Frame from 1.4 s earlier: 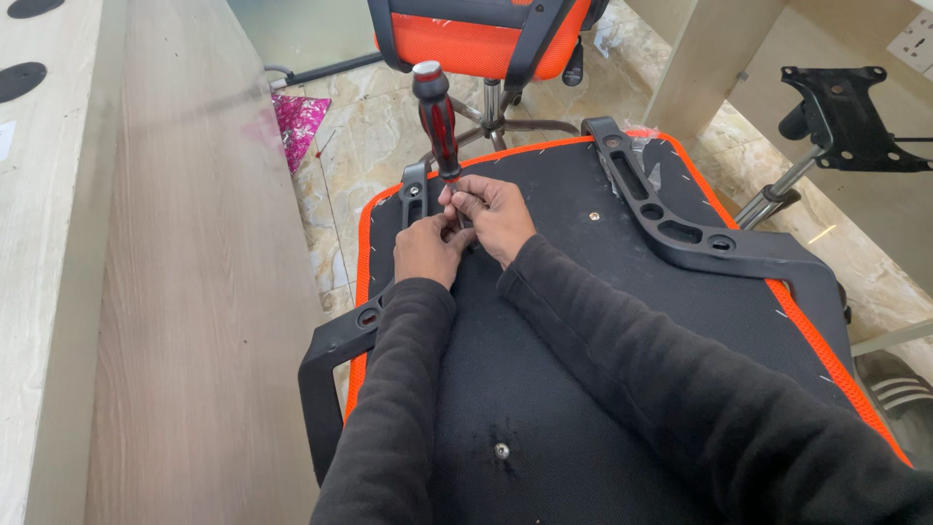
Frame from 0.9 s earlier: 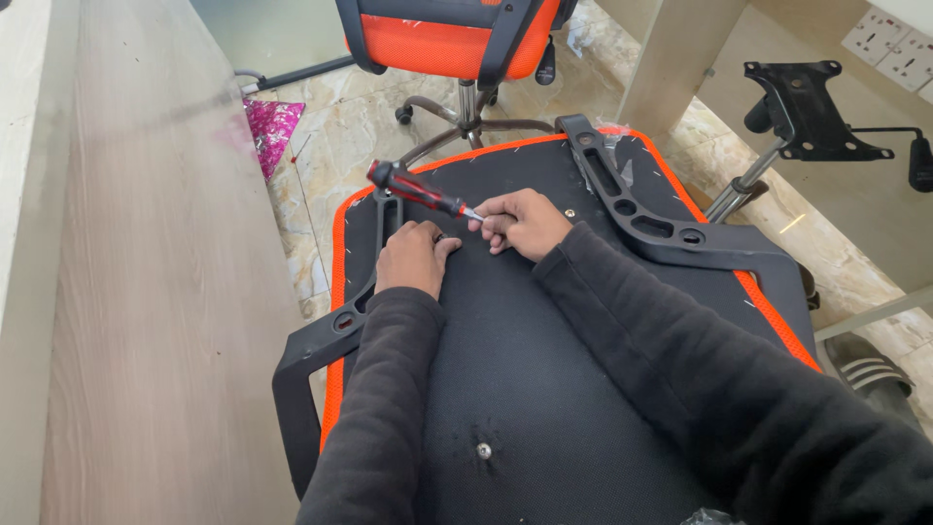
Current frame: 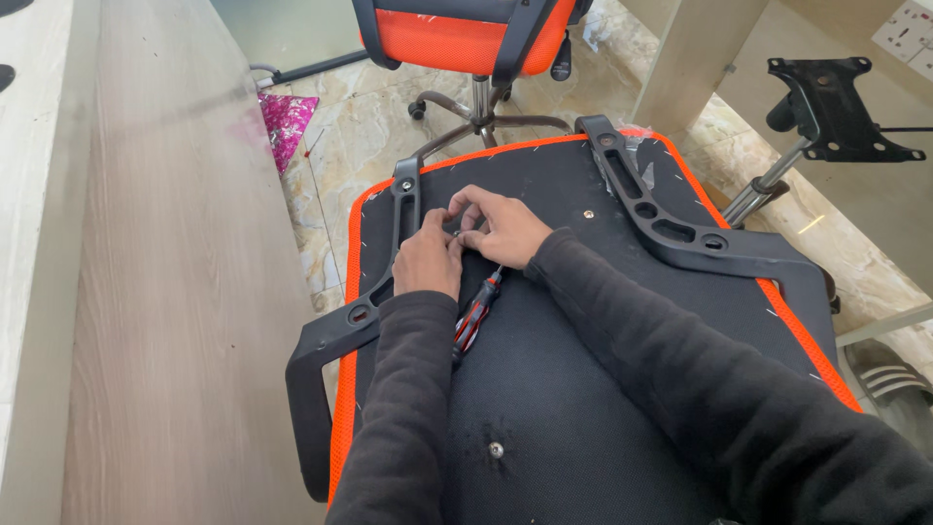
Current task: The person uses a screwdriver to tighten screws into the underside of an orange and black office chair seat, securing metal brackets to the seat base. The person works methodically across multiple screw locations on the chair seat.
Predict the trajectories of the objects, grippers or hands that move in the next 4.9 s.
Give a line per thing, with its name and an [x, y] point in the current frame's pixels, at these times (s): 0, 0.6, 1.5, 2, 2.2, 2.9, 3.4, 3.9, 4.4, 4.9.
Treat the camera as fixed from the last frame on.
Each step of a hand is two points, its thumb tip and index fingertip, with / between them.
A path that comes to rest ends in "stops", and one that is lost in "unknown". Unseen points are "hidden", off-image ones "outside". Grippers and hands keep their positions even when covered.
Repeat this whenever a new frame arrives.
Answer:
left hand: [458, 240]/[446, 217] [460, 249]/[450, 232] [444, 239]/[442, 225] [453, 244]/[439, 228] [449, 242]/[440, 230] [456, 236]/[449, 221] [453, 237]/[444, 239] [442, 250]/[431, 226] stops
right hand: [464, 239]/[459, 220] [465, 238]/[449, 231] [451, 236]/[453, 227] [455, 233]/[454, 213] [451, 232]/[459, 218] [469, 227]/[455, 214] [464, 236]/[449, 229] [444, 238]/[449, 228] stops

